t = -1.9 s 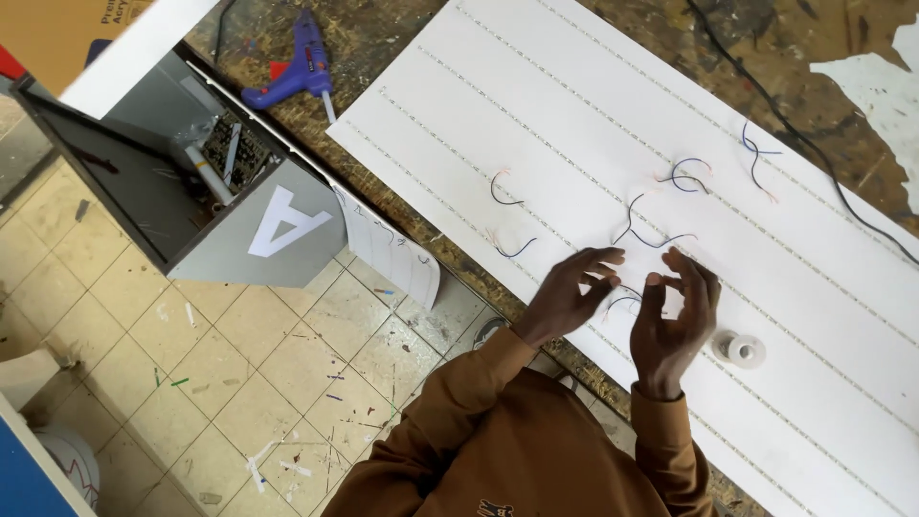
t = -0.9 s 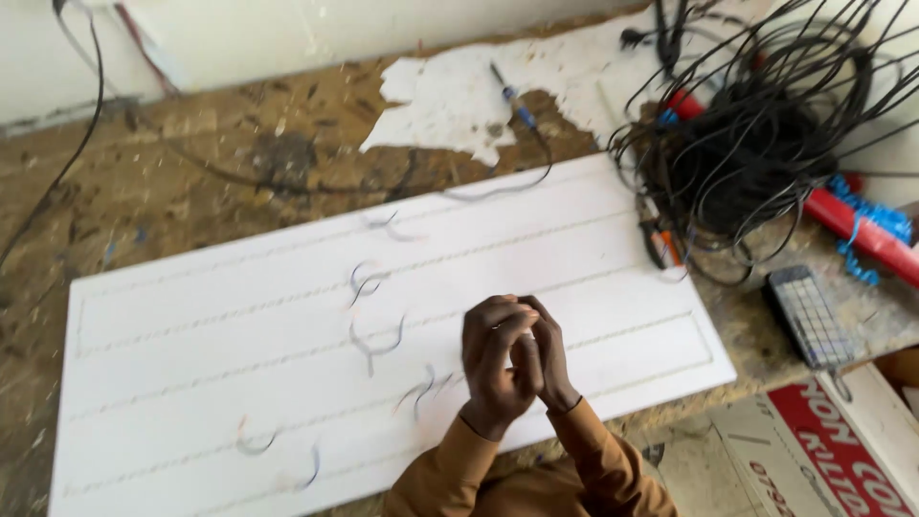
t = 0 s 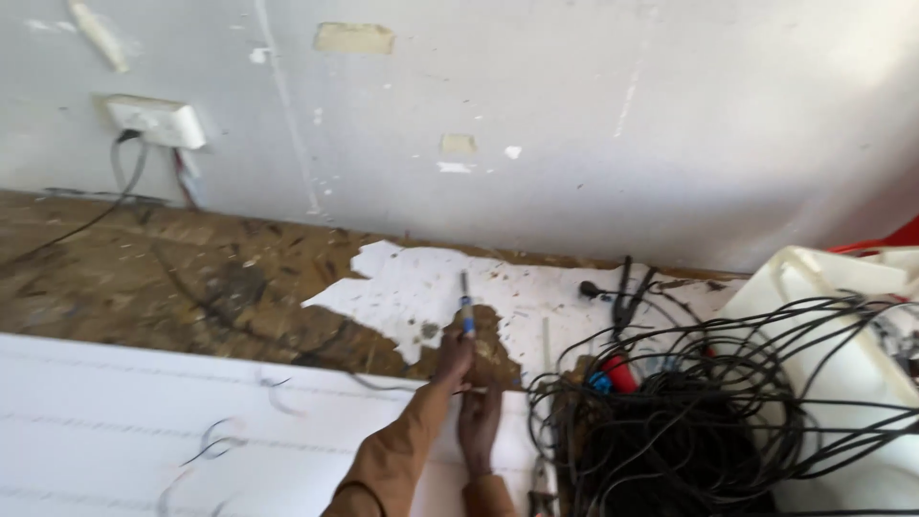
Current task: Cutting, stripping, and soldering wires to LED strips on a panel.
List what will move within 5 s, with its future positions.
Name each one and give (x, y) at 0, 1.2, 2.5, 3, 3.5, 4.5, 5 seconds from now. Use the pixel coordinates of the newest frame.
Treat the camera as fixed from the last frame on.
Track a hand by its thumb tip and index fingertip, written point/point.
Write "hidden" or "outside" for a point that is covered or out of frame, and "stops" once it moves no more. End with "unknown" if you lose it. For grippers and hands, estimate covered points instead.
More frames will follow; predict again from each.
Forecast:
blue soldering iron: (467, 316) outside outside outside outside outside outside
left hand: (472, 332)/(477, 341) outside outside outside outside outside outside
right hand: (472, 386)/(481, 369) outside/(334, 514) outside outside outside/(313, 492) outside (272, 515)/outside

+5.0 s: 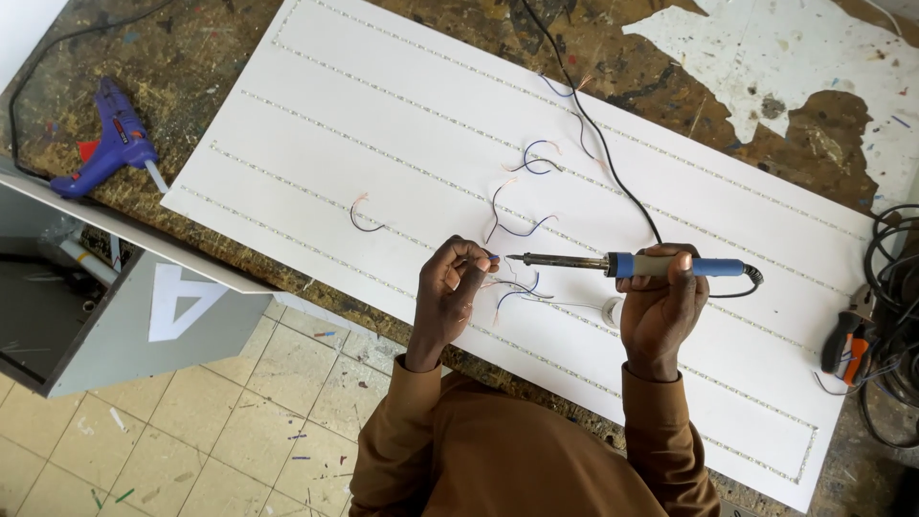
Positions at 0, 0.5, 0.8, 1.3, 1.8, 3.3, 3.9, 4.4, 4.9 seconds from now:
blue soldering iron: (623, 264) (621, 265) (622, 263) (621, 262) (622, 261) (621, 264) (621, 263) (620, 261) (659, 258)
right hand: (688, 259)/(651, 256) (687, 259)/(650, 256) (687, 258)/(651, 256) (688, 257)/(653, 256) (689, 258)/(652, 255) (687, 262)/(651, 257) (688, 259)/(652, 255) (683, 257)/(649, 255) (722, 264)/(694, 254)

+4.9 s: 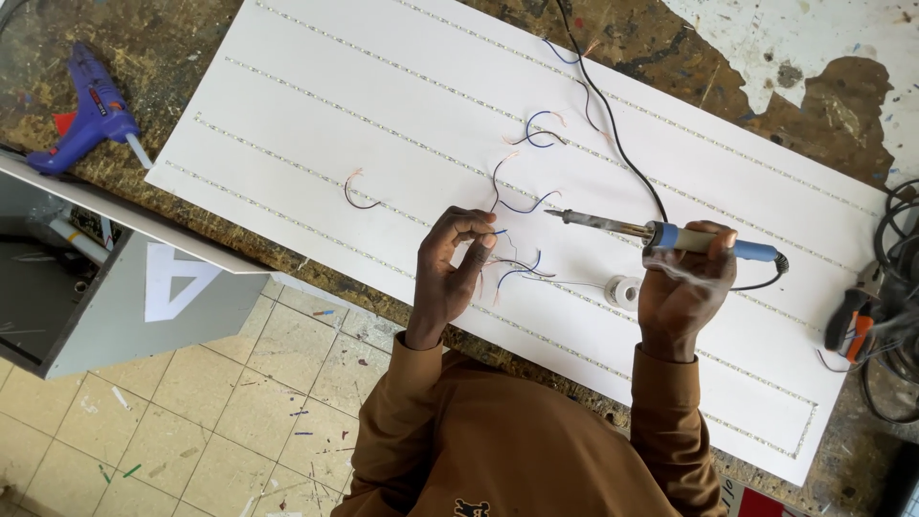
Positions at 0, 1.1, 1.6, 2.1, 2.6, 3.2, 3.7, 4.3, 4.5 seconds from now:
blue soldering iron: (663, 236) (641, 231) (631, 227) (637, 233) (638, 249) (625, 247) stops
short blue wire: (488, 236) (444, 200) stops
short black wire: (352, 204) (352, 204) (333, 203) (338, 199) (467, 223) (479, 234) (488, 234) stops
left hand: (490, 235)/(491, 233) (402, 194)/(399, 179) (336, 237)/(345, 211) (361, 220)/(366, 222) (470, 224)/(476, 215) (473, 232)/(481, 233) (484, 231)/(489, 234) stops
right hand: (730, 242)/(700, 232) (701, 231)/(665, 225) (689, 224)/(655, 218) (696, 234)/(662, 225) (704, 250)/(668, 240) (696, 245)/(659, 237) stops

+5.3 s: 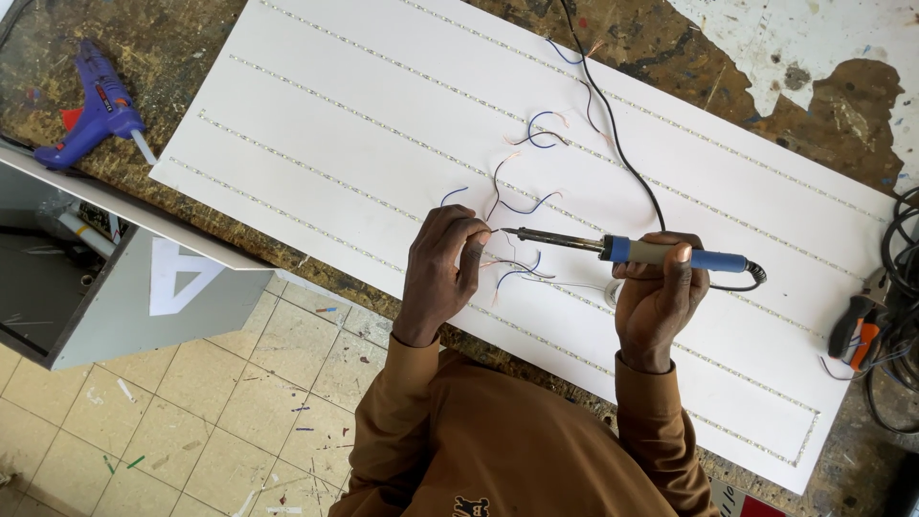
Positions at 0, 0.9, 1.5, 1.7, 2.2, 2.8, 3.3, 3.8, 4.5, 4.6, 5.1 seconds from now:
blue soldering iron: (619, 248) (618, 251) (628, 245) (627, 242) (641, 243) (675, 253) (681, 260) (701, 262) (623, 255) (617, 252) (613, 252)
short black wire: (484, 234) (486, 235) (421, 218) (413, 202) stops
short black wire: (524, 269) (524, 269) (524, 269) (524, 269) (524, 269) (524, 269) (508, 260) (577, 281) (471, 231) (473, 232) (482, 233)
left hand: (481, 231)/(487, 235) (483, 234)/(490, 236) (441, 208)/(451, 208) (430, 195)/(435, 196) (441, 184)/(442, 172) (474, 227)/(487, 218) (533, 290)/(537, 295) (573, 279)/(584, 285) (479, 232)/(481, 230) (482, 232)/(483, 231) (491, 233)/(493, 230)
right hand: (688, 250)/(653, 242) (685, 251)/(651, 243) (690, 243)/(660, 239) (690, 246)/(663, 243) (704, 244)/(667, 235) (734, 263)/(701, 250) (747, 274)/(711, 255) (763, 279)/(729, 262) (692, 257)/(655, 246) (685, 254)/(648, 244) (681, 256)/(645, 246)

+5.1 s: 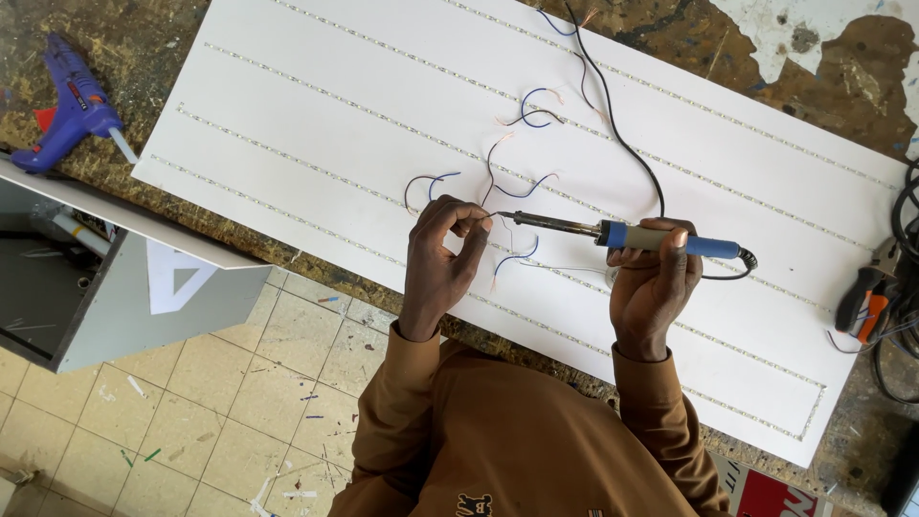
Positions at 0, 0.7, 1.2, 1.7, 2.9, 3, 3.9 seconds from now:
blue soldering iron: (615, 234) (615, 234) (622, 232) (627, 229) (686, 245) (687, 247) (625, 262)
short black wire: (477, 220) (478, 221) (460, 216) (426, 202) stops
short blue wire: (517, 256) (517, 256) (517, 256) (517, 256) (529, 247) (529, 246) (464, 241)
left hand: (487, 220)/(489, 217) (484, 221)/(487, 219) (468, 217)/(473, 212) (433, 203)/(436, 201) (528, 261)/(524, 252) (521, 252)/(521, 252) (467, 241)/(471, 236)
right hand: (685, 236)/(648, 226) (682, 237)/(648, 230) (687, 236)/(658, 230) (692, 229)/(667, 220) (755, 259)/(715, 241) (756, 262)/(717, 243) (698, 266)/(657, 254)

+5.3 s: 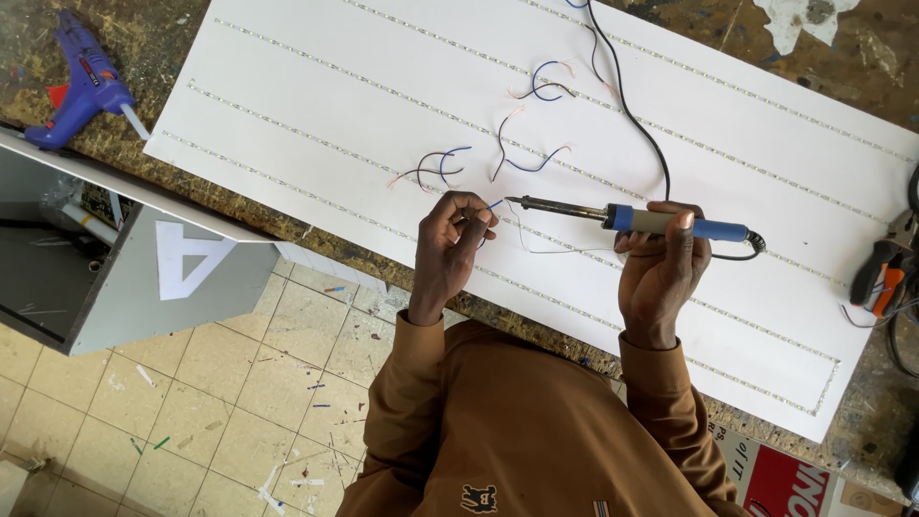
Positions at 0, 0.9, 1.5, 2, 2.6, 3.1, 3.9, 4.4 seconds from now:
blue soldering iron: (622, 217) (622, 217) (629, 216) (639, 206) (646, 192) (676, 173) (713, 177) (700, 180)
short blue wire: (485, 210) (488, 210) (483, 214) (440, 170) (439, 153) (461, 169) stops
left hand: (485, 214)/(487, 212) (487, 213)/(490, 211) (484, 217)/(485, 213) (441, 172)/(440, 173) (442, 161)/(445, 156) (442, 136)/(453, 126) (500, 146)/(513, 135) (510, 174)/(519, 168)
right hand: (691, 216)/(652, 208) (692, 214)/(654, 208) (698, 215)/(658, 207) (706, 206)/(670, 196) (710, 192)/(675, 182) (739, 167)/(708, 163) (763, 201)/(741, 188) (752, 202)/(730, 188)

